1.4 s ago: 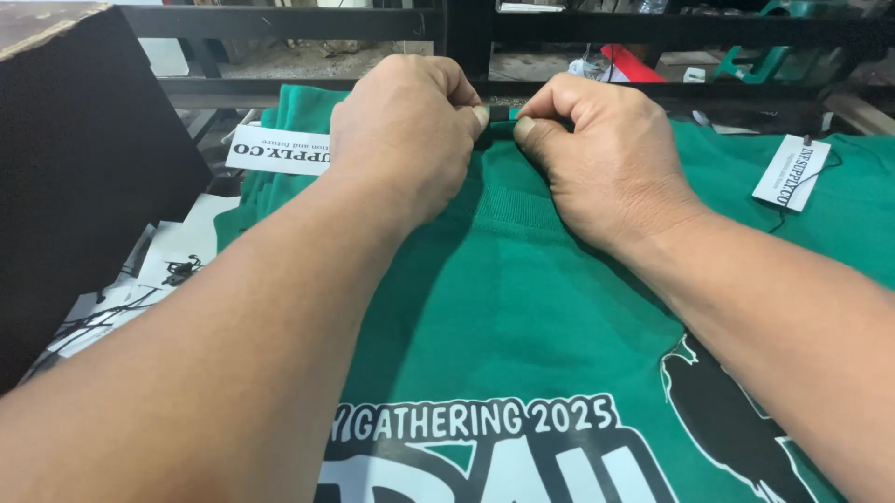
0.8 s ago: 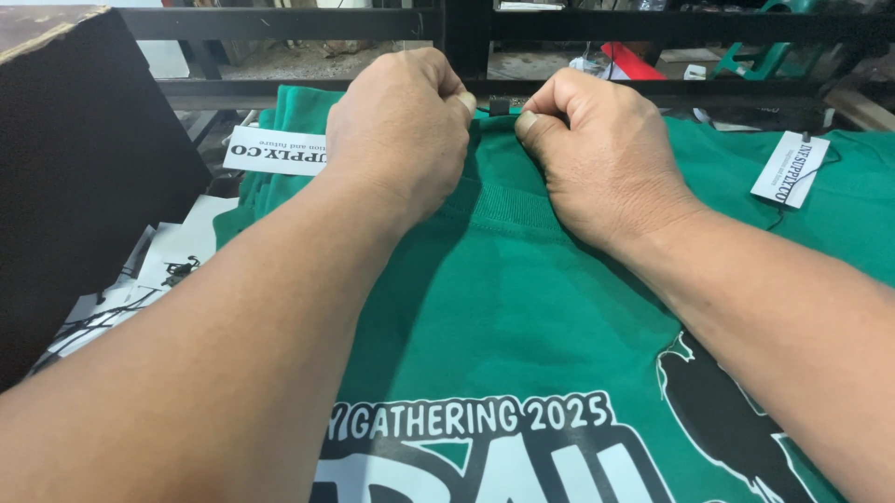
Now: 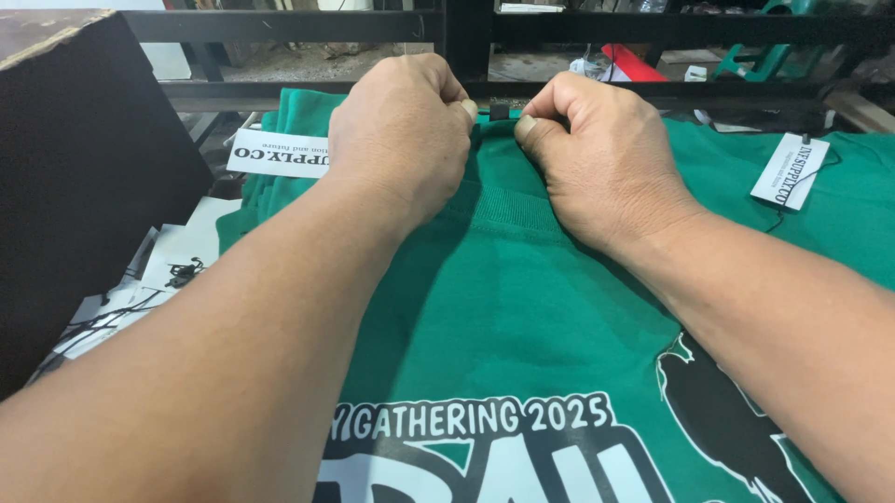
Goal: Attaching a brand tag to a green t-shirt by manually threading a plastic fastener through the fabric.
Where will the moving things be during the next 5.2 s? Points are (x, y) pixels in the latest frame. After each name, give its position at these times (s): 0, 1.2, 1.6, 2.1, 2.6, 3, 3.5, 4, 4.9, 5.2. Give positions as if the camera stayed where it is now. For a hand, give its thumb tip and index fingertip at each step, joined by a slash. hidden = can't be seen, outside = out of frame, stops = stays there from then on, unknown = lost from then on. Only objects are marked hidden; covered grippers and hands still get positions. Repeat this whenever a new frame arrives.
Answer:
left hand: (460, 108)/(463, 127) (477, 117)/(473, 133) (466, 110)/(465, 130) (462, 105)/(464, 129) (468, 108)/(470, 129) (478, 115)/(477, 131) (470, 109)/(474, 129) (458, 103)/(463, 121) (473, 116)/(477, 131) (462, 107)/(470, 128)

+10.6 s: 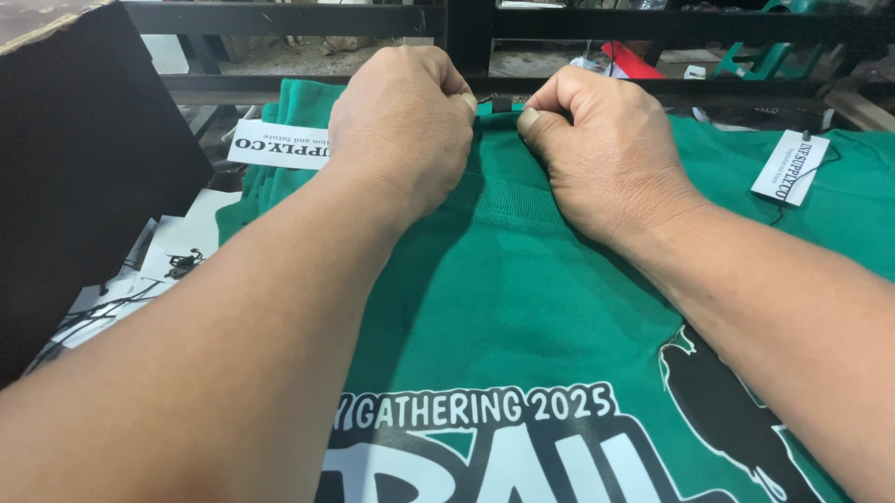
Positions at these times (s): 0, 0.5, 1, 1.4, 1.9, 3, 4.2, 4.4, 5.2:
left hand: (456, 102)/(467, 120) (475, 106)/(478, 126) (471, 108)/(477, 124) (481, 110)/(481, 124) (478, 106)/(480, 125) (465, 100)/(472, 121) (484, 110)/(482, 123) (475, 108)/(477, 127) (460, 94)/(460, 115)

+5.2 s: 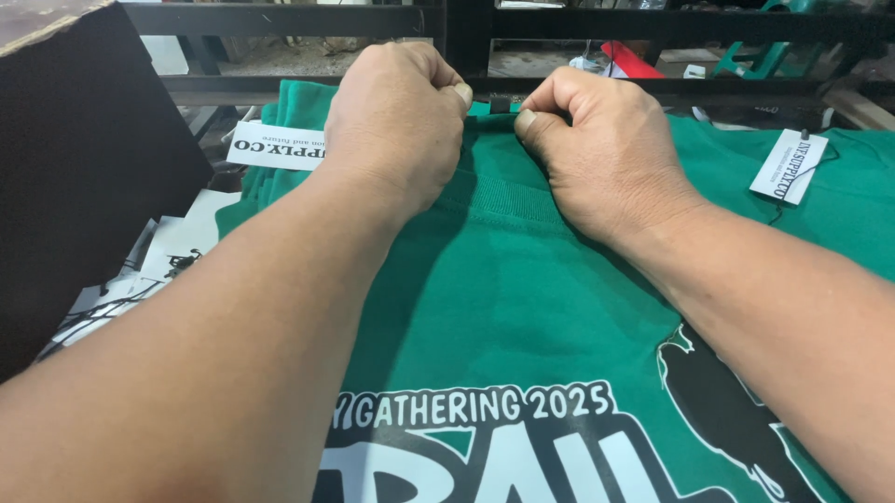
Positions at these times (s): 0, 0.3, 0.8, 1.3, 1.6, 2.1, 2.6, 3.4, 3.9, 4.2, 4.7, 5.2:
left hand: (459, 93)/(459, 114) (464, 95)/(464, 116) (464, 92)/(460, 115) (464, 92)/(458, 114) (468, 94)/(466, 118) (475, 105)/(474, 123) (458, 94)/(462, 112) stops

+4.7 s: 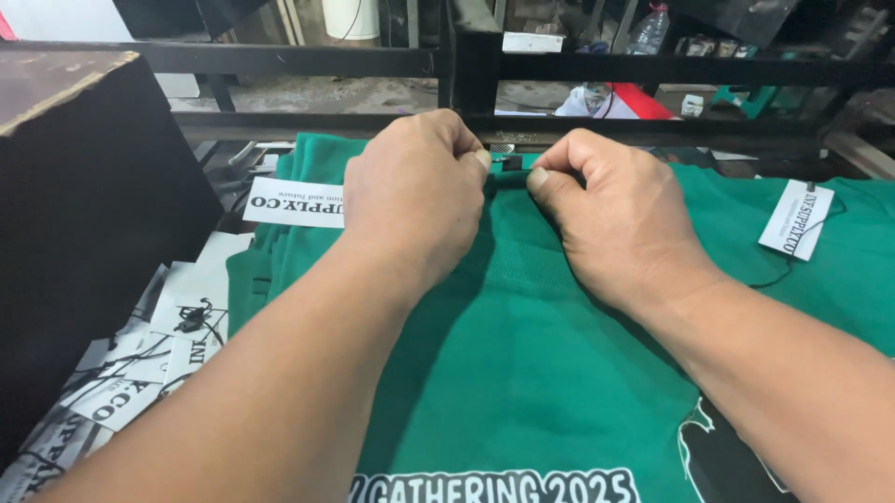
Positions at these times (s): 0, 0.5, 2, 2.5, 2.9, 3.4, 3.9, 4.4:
white brand hang tag: (298, 203) (299, 199) (300, 201) (299, 202) (300, 201) (300, 199) (315, 183) (304, 177)
left hand: (476, 156)/(476, 178) (474, 153)/(475, 179) (477, 156)/(478, 180) (478, 156)/(477, 180) (461, 157)/(475, 181) (478, 151)/(481, 165) (516, 160)/(508, 166) (510, 162)/(503, 177)
right hand: (540, 177)/(534, 189) (536, 174)/(533, 190) (536, 178)/(529, 190) (537, 174)/(533, 192) (540, 173)/(536, 188) (536, 173)/(533, 149) (523, 164)/(530, 173) (528, 170)/(528, 186)

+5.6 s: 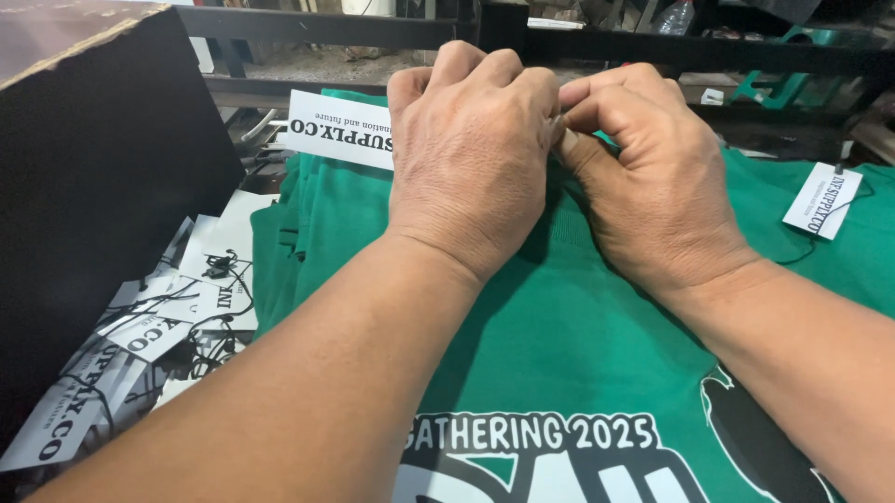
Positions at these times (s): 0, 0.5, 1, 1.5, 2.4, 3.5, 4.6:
white brand hang tag: (343, 130) (345, 131) (344, 137) (341, 137) (345, 148) (333, 148) (336, 148)
left hand: (546, 115)/(535, 133) (537, 117)/(538, 130) (549, 138)/(540, 133) (541, 121)/(538, 128) (537, 115)/(536, 134) (499, 115)/(501, 135) (478, 130)/(507, 142)
right hand: (562, 133)/(557, 142) (565, 121)/(556, 140) (576, 114)/(564, 118) (561, 127)/(565, 133) (572, 117)/(563, 130) (569, 138)/(561, 150) (574, 134)/(567, 152)

